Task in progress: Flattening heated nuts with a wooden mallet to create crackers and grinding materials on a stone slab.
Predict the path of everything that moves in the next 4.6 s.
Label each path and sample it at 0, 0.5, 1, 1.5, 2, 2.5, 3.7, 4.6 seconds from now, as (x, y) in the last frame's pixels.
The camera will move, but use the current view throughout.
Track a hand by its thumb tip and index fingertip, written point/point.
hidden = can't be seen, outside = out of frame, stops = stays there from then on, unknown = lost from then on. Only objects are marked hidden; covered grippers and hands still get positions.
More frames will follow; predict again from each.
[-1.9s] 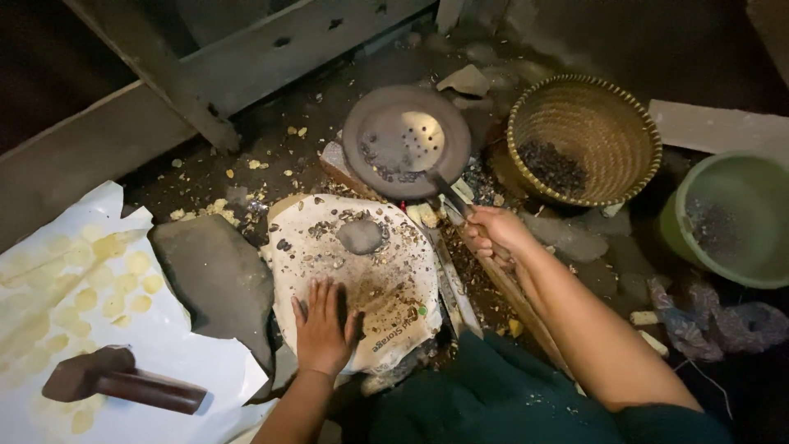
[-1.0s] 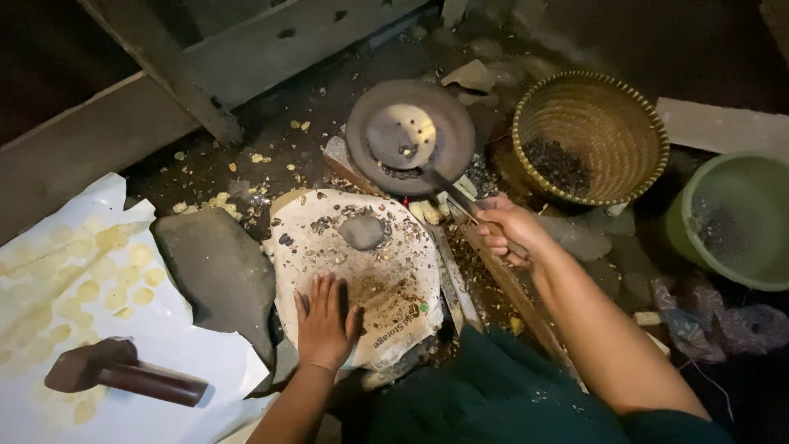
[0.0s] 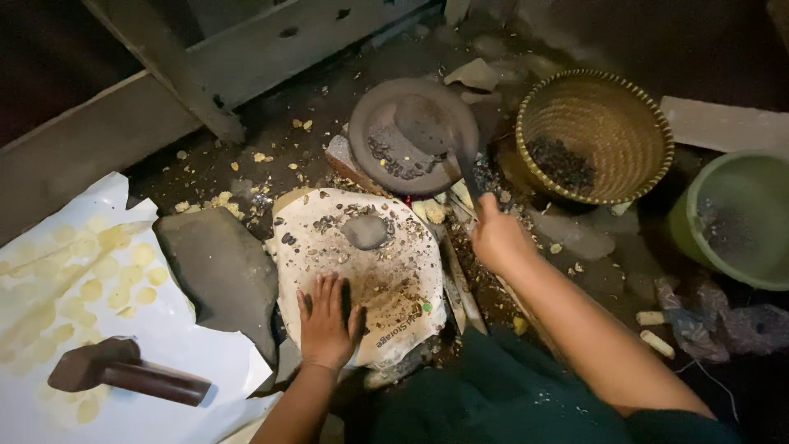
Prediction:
perforated metal ladle: (440, 143) (429, 140) (420, 162) (436, 143) (421, 151) (417, 150) (420, 154) (400, 167)
handful of roasted nuts: hidden hidden hidden hidden hidden hidden (399, 149) (384, 157)
right hand: (480, 228)/(484, 208) (472, 207)/(472, 198) (478, 214)/(478, 215) (488, 216)/(487, 202) (485, 212)/(482, 208) (478, 209)/(473, 207) (483, 213)/(477, 205) (488, 232)/(477, 217)

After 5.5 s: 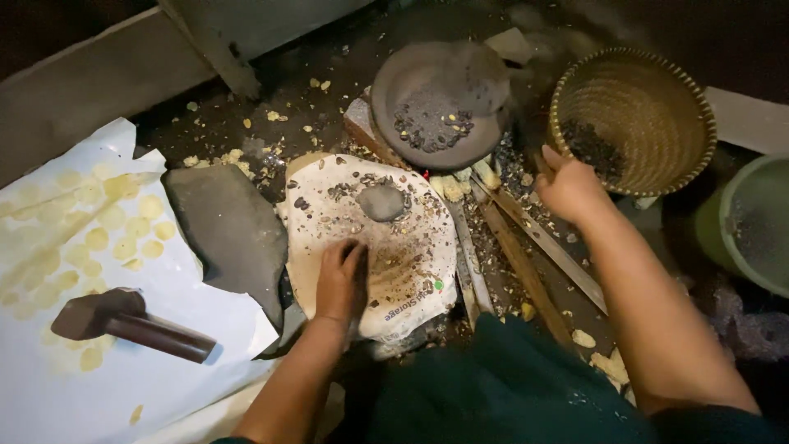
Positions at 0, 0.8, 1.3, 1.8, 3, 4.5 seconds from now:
perforated metal ladle: (496, 105) (462, 110) (465, 118) stops
round grey pounding stone: (381, 202) (381, 202) (377, 202) (396, 220) (363, 256) (350, 251)
left hand: (361, 261)/(366, 243) (365, 262)/(361, 249) (370, 259)/(363, 254) (350, 272)/(349, 260) (345, 267)/(345, 255) (331, 266)/(332, 248)
right hand: (538, 179)/(542, 154) (506, 208)/(509, 184) (386, 227)/(366, 194) (394, 239)/(394, 210) (369, 266)/(357, 243) (355, 267)/(354, 244)

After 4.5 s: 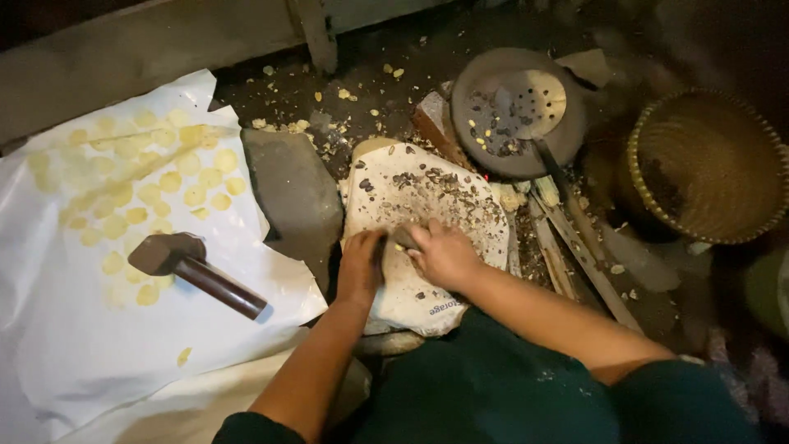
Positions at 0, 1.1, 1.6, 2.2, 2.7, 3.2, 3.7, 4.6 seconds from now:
round grey pounding stone: (407, 238) (419, 200) stops
dark brown mallet: (191, 269) (191, 269) (191, 269) (191, 269) (191, 269) (185, 266) (244, 252) (182, 237)
handful of roasted nuts: hidden (400, 252) (410, 251) (385, 247) (298, 181) (54, 310) (201, 241) hidden
left hand: (383, 248)/(387, 231) (390, 258)/(380, 240) (399, 250)/(400, 243) (371, 239)/(383, 233) (288, 147)/(317, 151) (21, 274)/(54, 264) (203, 247)/(202, 241) (129, 276)/(132, 266)
right hand: (410, 254)/(412, 232) (434, 221)/(415, 199) (466, 204)/(471, 195) (409, 255)/(408, 247) (435, 213)/(435, 198) (200, 284)/(217, 257) (245, 264)/(272, 247) (191, 243)/(213, 230)

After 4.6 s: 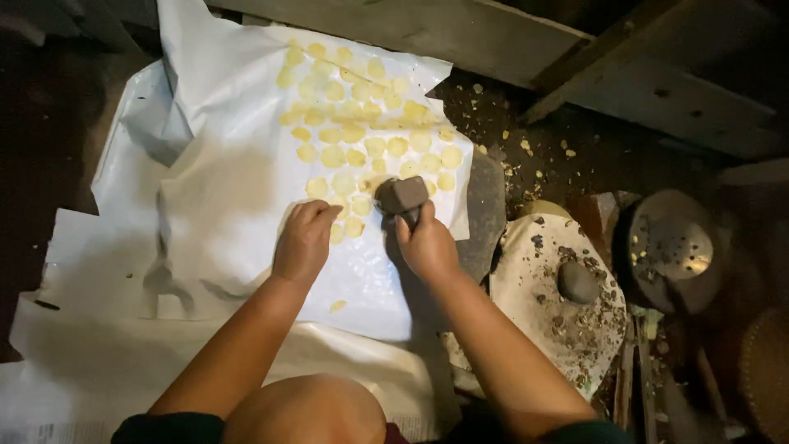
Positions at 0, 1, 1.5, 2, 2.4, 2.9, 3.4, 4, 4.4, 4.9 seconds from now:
dark brown mallet: (407, 211) (398, 235) (385, 228) (383, 213) (298, 164) (288, 159) (285, 151) (289, 185) (340, 218) (379, 239)
handful of roasted nuts: hidden hidden hidden (275, 215) (284, 199) hidden hidden hidden hidden hidden
left hand: (334, 215)/(341, 208) (347, 247)/(332, 211) (337, 260)/(333, 248) (282, 214)/(277, 206) (286, 206)/(273, 188) (243, 222)/(240, 199) (244, 219)/(242, 200) (247, 224)/(241, 200) (274, 213)/(247, 179) (260, 205)/(234, 169)
right hand: (402, 218)/(420, 215) (392, 242)/(414, 236) (378, 236)/(401, 230) (375, 227)/(398, 218) (294, 194)/(318, 175) (289, 190)/(315, 173) (290, 185)/(316, 170) (292, 203)/(315, 187) (335, 237)/(356, 229) (484, 198)/(466, 195)

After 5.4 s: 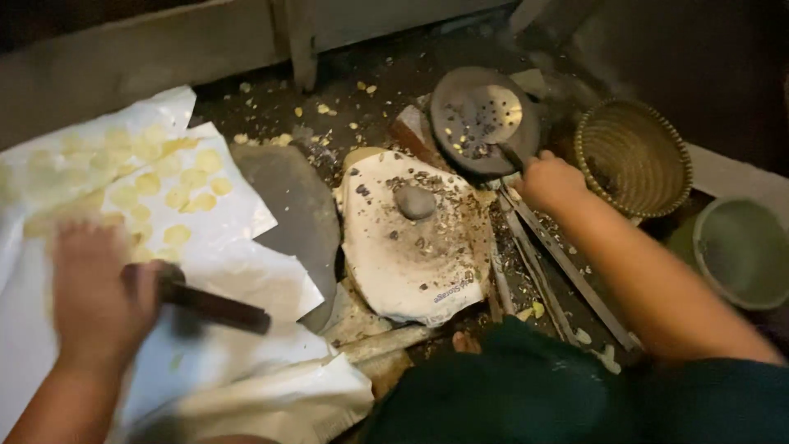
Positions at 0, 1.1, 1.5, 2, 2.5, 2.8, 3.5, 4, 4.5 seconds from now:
perforated metal ladle: (498, 136) (497, 136) (520, 123) (498, 138) (506, 122) stops
round grey pounding stone: (415, 202) (415, 202) (415, 202) (415, 202) (417, 207) (443, 251) (442, 281) (444, 275) (432, 272)
left hand: (154, 275)/(121, 231) (425, 271)/(423, 256) (419, 281)/(422, 250) (427, 252)/(417, 236) (424, 226)/(424, 195) (444, 261)/(440, 234) (443, 306)/(443, 264) (437, 297)/(459, 265) (444, 323)/(453, 294)
right hand: (513, 186)/(532, 173) (545, 203)/(542, 194) (556, 199)/(554, 177) (558, 220)/(553, 195) (516, 205)/(514, 199) (482, 222)/(482, 215) (497, 234)/(485, 213) (550, 359)/(554, 348) (523, 363)/(529, 345)

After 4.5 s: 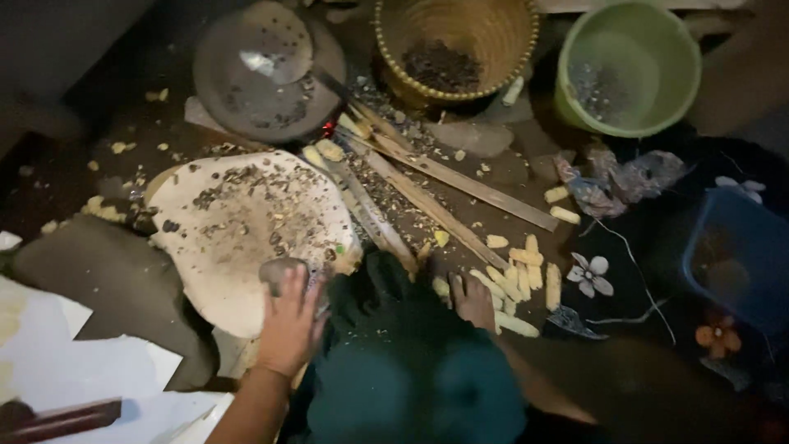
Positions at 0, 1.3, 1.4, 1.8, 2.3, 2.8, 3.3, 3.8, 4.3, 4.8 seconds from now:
perforated metal ladle: (297, 60) (296, 87) (297, 80) (302, 101) (304, 78) (285, 95) (280, 92) stops
left hand: (324, 315)/(316, 286) (251, 237)/(240, 222) (251, 237)/(241, 223) (253, 238)/(240, 224) (252, 237)/(241, 225) (252, 237)/(241, 224) (251, 238)/(241, 225) (252, 238)/(241, 225) (252, 238)/(242, 225) (216, 174)/(218, 163)
right hand: (455, 295)/(454, 276) (381, 155)/(369, 124) (379, 154)/(367, 122) (386, 148)/(387, 134) (385, 144)/(381, 122) (368, 141)/(368, 128) (365, 143)/(361, 124) (367, 142)/(365, 123) (361, 139)/(359, 120) (375, 140)/(371, 117)

